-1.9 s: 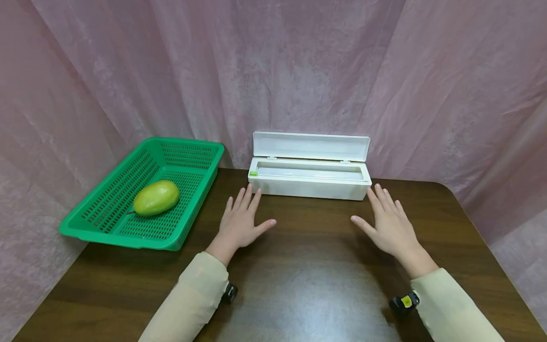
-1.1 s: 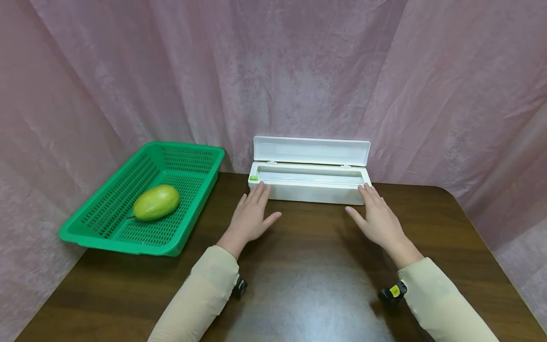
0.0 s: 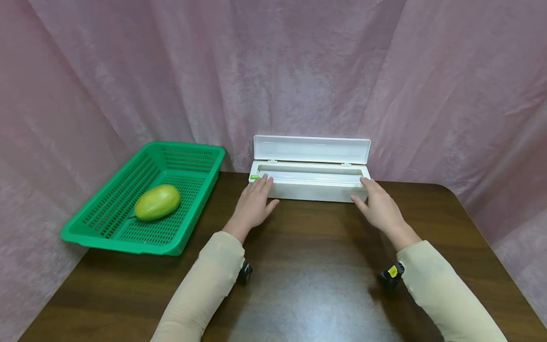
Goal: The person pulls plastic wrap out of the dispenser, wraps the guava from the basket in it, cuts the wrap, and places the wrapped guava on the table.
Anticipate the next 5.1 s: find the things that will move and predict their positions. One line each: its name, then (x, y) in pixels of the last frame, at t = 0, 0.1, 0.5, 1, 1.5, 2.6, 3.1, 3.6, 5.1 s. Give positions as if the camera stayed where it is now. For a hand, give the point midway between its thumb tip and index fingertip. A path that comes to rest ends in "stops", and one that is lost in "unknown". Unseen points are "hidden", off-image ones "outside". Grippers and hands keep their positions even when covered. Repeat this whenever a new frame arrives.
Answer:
left hand: (273, 189) (272, 187) (267, 179) (263, 176) stops

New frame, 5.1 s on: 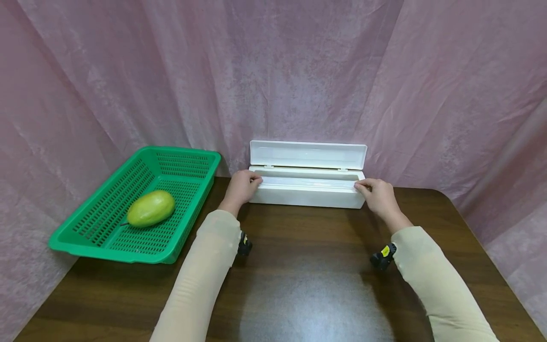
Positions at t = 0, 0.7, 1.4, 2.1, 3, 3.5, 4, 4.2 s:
right hand: (352, 185) (355, 182) (357, 181) (358, 180) (359, 178) stops

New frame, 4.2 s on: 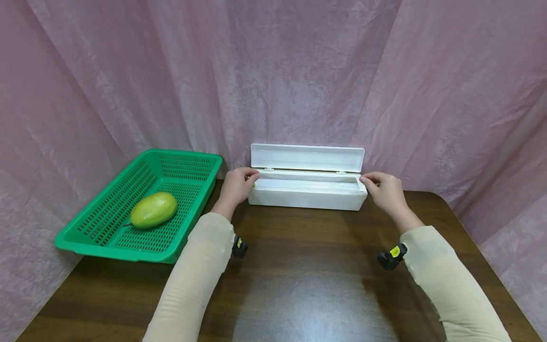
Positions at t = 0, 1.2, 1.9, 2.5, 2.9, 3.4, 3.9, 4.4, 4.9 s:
left hand: (257, 174) (258, 172) (258, 171) (258, 170) (257, 169) (257, 168) (257, 166) stops
right hand: (358, 178) (359, 174) (361, 173) (362, 172) (363, 171) (364, 170) (365, 168) stops

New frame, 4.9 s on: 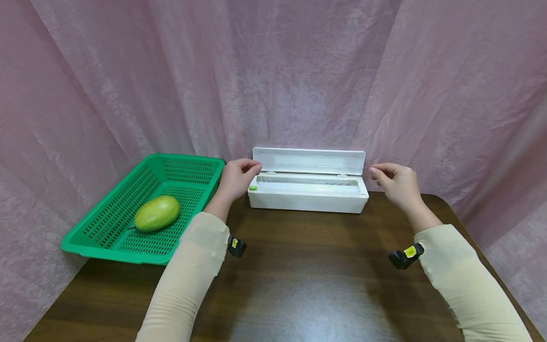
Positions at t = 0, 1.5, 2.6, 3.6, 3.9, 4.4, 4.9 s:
right hand: (367, 169) (371, 166) (373, 165) (375, 161) stops

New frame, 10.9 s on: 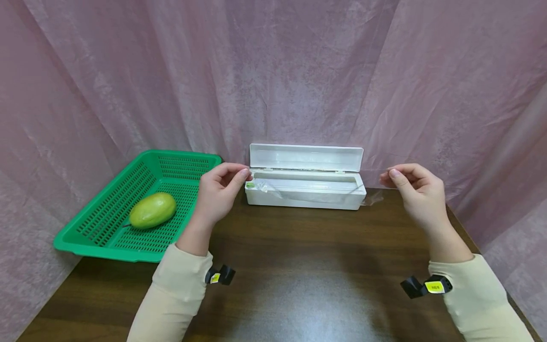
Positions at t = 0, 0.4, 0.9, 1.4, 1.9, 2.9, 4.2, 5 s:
clear plastic wrap: (314, 187) (312, 195) (311, 202) (311, 209) (311, 212) (309, 219) (306, 235) (305, 235)
left hand: (246, 172) (248, 181) (250, 193) (252, 207) (254, 217) (257, 232) (251, 268) (251, 235)
right hand: (386, 172) (381, 180) (377, 189) (373, 203) (367, 215) (356, 233) (364, 273) (360, 268)

